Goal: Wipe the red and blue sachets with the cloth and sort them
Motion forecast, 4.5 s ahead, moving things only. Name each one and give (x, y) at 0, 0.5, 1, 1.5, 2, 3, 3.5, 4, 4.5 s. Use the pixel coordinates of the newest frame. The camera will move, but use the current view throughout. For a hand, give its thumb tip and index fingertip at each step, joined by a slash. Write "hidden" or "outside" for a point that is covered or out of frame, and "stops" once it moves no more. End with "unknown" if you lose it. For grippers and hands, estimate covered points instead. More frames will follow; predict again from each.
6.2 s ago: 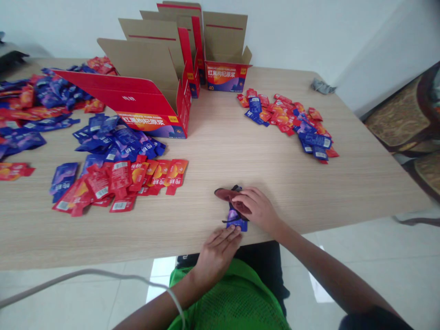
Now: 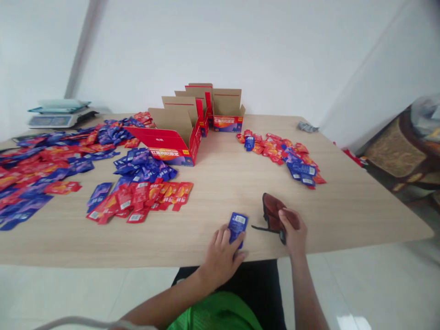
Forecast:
brown cloth with black trim: (274, 214) (273, 208) (237, 211) (219, 238) (244, 195) (271, 205) (280, 209) stops
blue sachet: (237, 228) (235, 232) (233, 233) (234, 229) (235, 232) (234, 234) (229, 235) (225, 229) (224, 228)
left hand: (246, 255)/(245, 234) (224, 270)/(236, 260) (223, 268)/(235, 260) (225, 268)/(234, 261) (223, 266)/(235, 258) (223, 269)/(232, 254) (216, 256)/(223, 251) (222, 212)/(222, 205) (238, 270)/(237, 245)
right hand: (280, 213)/(283, 210) (274, 209)/(279, 206) (240, 218)/(237, 214) (227, 243)/(221, 238) (243, 205)/(243, 199) (271, 208)/(278, 205) (282, 209)/(289, 208) stops

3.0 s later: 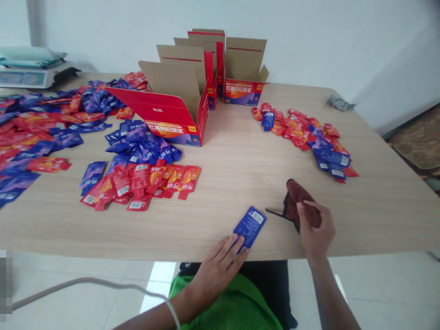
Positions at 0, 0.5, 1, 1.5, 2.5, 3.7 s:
brown cloth with black trim: (298, 203) (307, 205) (305, 206) (305, 207) (243, 197) (220, 228)
blue sachet: (249, 228) (247, 234) (241, 224) (238, 222) (236, 229) (234, 225)
left hand: (236, 265)/(248, 251) (233, 258)/(241, 252) (237, 204)/(236, 197) (255, 270)/(254, 242) (224, 267)/(236, 256) (224, 264)/(235, 258)
right hand: (300, 206)/(307, 203) (311, 208)/(318, 205) (312, 208)/(318, 206) (310, 208)/(315, 205) (247, 207)/(243, 202) (226, 237)/(220, 234)

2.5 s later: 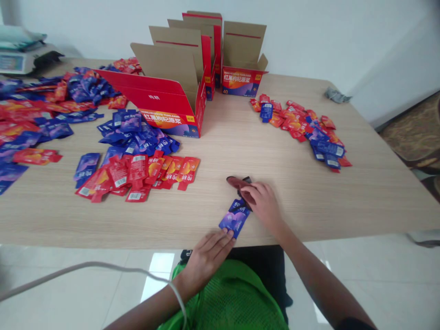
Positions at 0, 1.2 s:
brown cloth with black trim: (242, 187) (220, 216)
right hand: (246, 196)/(243, 192) (226, 225)/(221, 221)

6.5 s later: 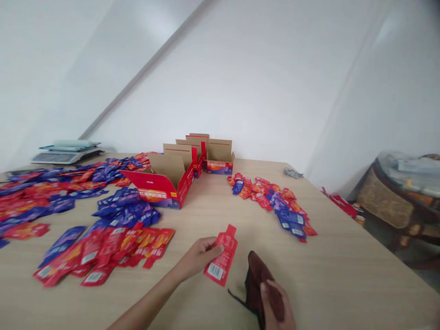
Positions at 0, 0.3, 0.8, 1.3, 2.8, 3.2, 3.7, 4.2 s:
brown cloth with black trim: hidden (258, 286) (257, 283) (255, 282) (210, 245) (187, 302) (211, 251) (201, 280)
red sachet: (221, 257) (208, 282) (212, 279) (210, 289) (205, 301) (204, 298) (207, 302) (205, 308)
left hand: (224, 245)/(223, 254) (210, 275)/(214, 263) outside/(216, 309) outside/(211, 322) outside outside outside outside

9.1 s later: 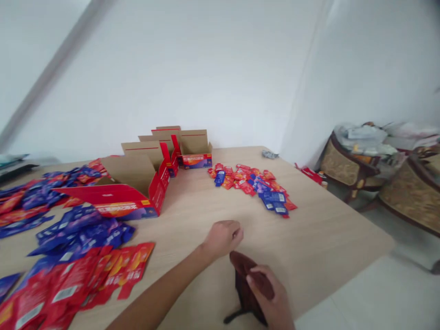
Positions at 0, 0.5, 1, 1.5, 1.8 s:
brown cloth with black trim: (248, 285) (251, 284) (253, 283) (256, 282) (256, 269)
red sachet: (246, 188) (250, 188) (245, 213) (214, 301) (210, 305)
left hand: (238, 232)/(236, 237) (250, 197)/(250, 188) (246, 233)/(246, 222) outside/(220, 318) outside

